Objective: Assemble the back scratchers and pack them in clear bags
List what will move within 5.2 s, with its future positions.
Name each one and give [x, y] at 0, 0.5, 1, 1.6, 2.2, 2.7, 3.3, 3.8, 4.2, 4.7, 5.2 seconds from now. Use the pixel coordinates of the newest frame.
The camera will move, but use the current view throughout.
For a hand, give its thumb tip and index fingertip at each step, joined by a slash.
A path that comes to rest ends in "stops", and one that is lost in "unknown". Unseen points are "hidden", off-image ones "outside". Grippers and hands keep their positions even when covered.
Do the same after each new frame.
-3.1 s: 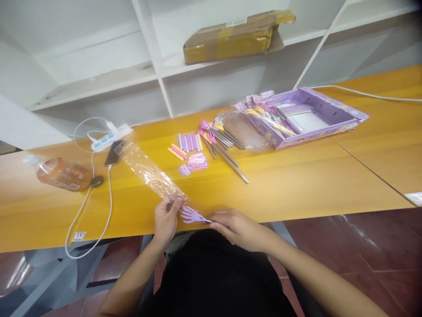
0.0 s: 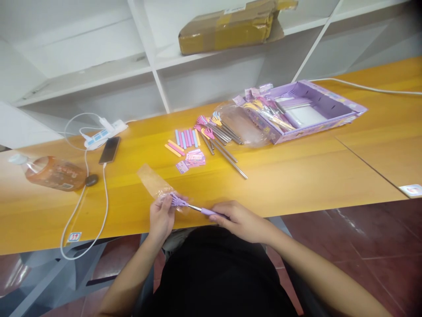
purple back scratcher: [199, 210] [194, 207] [192, 204] [192, 203] [179, 200] [186, 198] [197, 188] [184, 184] [194, 188] [195, 191] [190, 197]
clear plastic bag: [160, 188] [166, 194] [168, 192] [175, 196] [162, 189] [171, 173] [196, 179] [182, 178] [191, 178] [189, 177] [181, 178]
left hand: [171, 195]/[176, 197] [183, 201]/[188, 197] [164, 194]/[174, 187] [184, 199]/[183, 197] [172, 195]/[174, 194] [197, 208]/[200, 209] [210, 222]/[210, 219] [195, 204]/[197, 207] [205, 215]/[203, 213] [208, 221]/[205, 217] [206, 222]/[206, 215]
right hand: [209, 216]/[219, 226] [205, 214]/[211, 224] [205, 212]/[213, 222] [204, 214]/[203, 219] [211, 225]/[207, 218] [206, 228]/[207, 219] [204, 230]/[204, 197] [208, 235]/[197, 229] [209, 225]/[207, 226] [209, 216]/[211, 219] [206, 218]/[210, 217]

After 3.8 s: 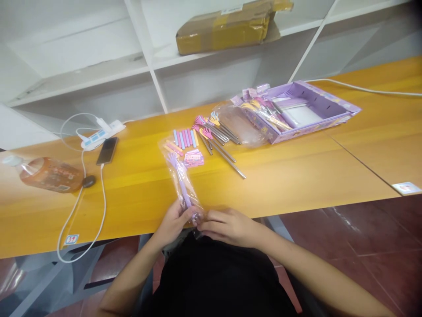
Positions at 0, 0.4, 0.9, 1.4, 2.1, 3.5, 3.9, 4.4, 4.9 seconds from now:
purple back scratcher: [183, 185] [193, 189] [193, 191] [189, 197] [205, 214] [198, 242] [197, 241] stops
clear plastic bag: [181, 179] [190, 178] [188, 178] [179, 179] [201, 197] [199, 241] [198, 241] stops
pink label card: hidden hidden hidden hidden hidden hidden hidden [188, 166] [187, 177]
left hand: [194, 205]/[196, 207] [204, 215]/[202, 213] [207, 221]/[204, 217] [205, 222]/[205, 215] [210, 238]/[211, 235] [188, 208]/[184, 194] stops
right hand: [207, 236]/[196, 230] [208, 225]/[206, 226] [208, 216]/[210, 219] [205, 219]/[209, 217] [207, 224]/[213, 225] [188, 172]/[181, 165] [192, 174]/[185, 159] [201, 167]/[199, 159] [201, 159]/[200, 160]

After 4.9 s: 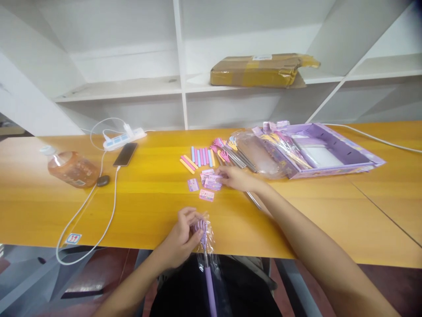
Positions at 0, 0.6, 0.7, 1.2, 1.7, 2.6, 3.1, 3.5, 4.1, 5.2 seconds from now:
purple back scratcher: [207, 266] [209, 268] [210, 267] [211, 266] [211, 269] [221, 250] [219, 251] [218, 251] [221, 252] [222, 257]
clear plastic bag: [209, 266] [212, 268] [212, 267] [214, 265] [213, 268] [219, 246] [218, 246] [217, 247] [221, 249] [223, 255]
purple label card: [214, 182] [213, 182] [211, 185] [212, 196] [204, 231] [206, 196] [207, 194] [207, 192] [209, 190] [209, 198]
left hand: [200, 230]/[196, 213] [202, 233]/[200, 215] [202, 233]/[200, 215] [201, 232]/[199, 215] [202, 229]/[195, 210] [208, 201]/[213, 196] [211, 205]/[215, 202] [207, 201]/[211, 199] [208, 204]/[211, 196] [201, 202]/[206, 199]
right hand: [218, 179]/[216, 180] [214, 177]/[217, 177] [213, 181]/[216, 180] [215, 194]/[215, 191] [215, 234]/[215, 238] [214, 197]/[214, 199] [214, 196]/[213, 199] [216, 193]/[211, 193] [217, 193]/[212, 187] [219, 199]/[210, 192]

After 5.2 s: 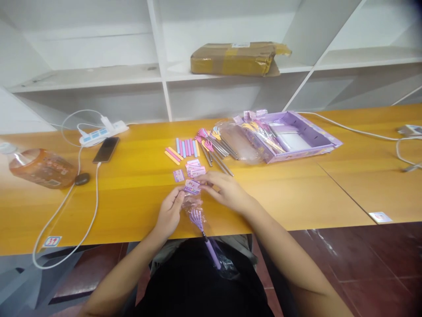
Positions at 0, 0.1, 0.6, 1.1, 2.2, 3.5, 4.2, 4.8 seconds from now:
purple back scratcher: [206, 240] [206, 239] [208, 240] [209, 237] [212, 238] [215, 240] [218, 236] [217, 236]
clear plastic bag: [206, 238] [206, 238] [209, 238] [210, 236] [214, 236] [216, 238] [218, 236] [217, 235]
purple label card: [193, 187] [193, 187] [193, 191] [195, 192] [198, 194] [203, 200] stops
left hand: [185, 191]/[191, 189] [186, 192]/[191, 188] [190, 195]/[191, 187] [191, 196]/[191, 188] [196, 201]/[196, 190] [199, 210]/[204, 193] [202, 212]/[207, 193] [196, 204]/[187, 192]
right hand: [202, 187]/[192, 181] [201, 187]/[192, 182] [202, 189]/[193, 186] [204, 189]/[193, 188] [205, 188]/[194, 188] [206, 186]/[201, 188] [209, 183]/[203, 185] [209, 192]/[202, 189]

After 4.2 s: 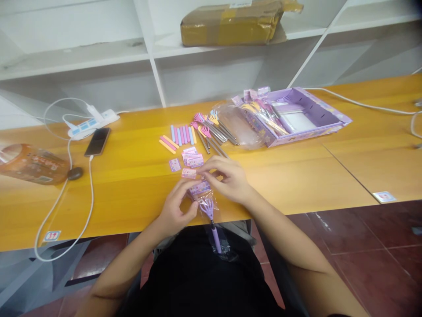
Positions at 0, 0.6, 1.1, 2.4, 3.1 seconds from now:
purple back scratcher: [214, 226] [212, 226] [216, 233] [208, 228] [192, 211]
clear plastic bag: [214, 225] [212, 225] [216, 231] [208, 227] [190, 208]
purple label card: [200, 189] [197, 189] [201, 195] [187, 191] [168, 169]
left hand: [197, 202]/[202, 182] [191, 194]/[181, 183] [194, 198]/[190, 200] [201, 203]/[183, 182] [161, 187]/[155, 184]
right hand: [203, 172]/[197, 175] [203, 182]/[195, 179] [197, 199]/[190, 196] [195, 200]/[189, 193] [193, 221]/[200, 215]

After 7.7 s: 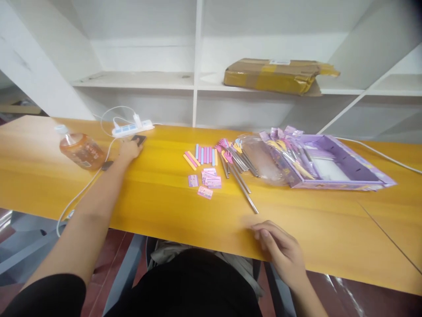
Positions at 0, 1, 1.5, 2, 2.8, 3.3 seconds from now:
yellow handle grip: [189, 162] [184, 158] [180, 164] [181, 163] [209, 227] [209, 234]
metal back scratcher with yellow claw: [240, 185] [240, 182] [242, 186] [246, 187] [306, 237] [320, 288]
right hand: [263, 230]/[253, 232] [249, 203]/[252, 196] [254, 209]/[255, 208] [256, 205]/[259, 213] [249, 230]/[244, 232] [250, 235]/[236, 238]

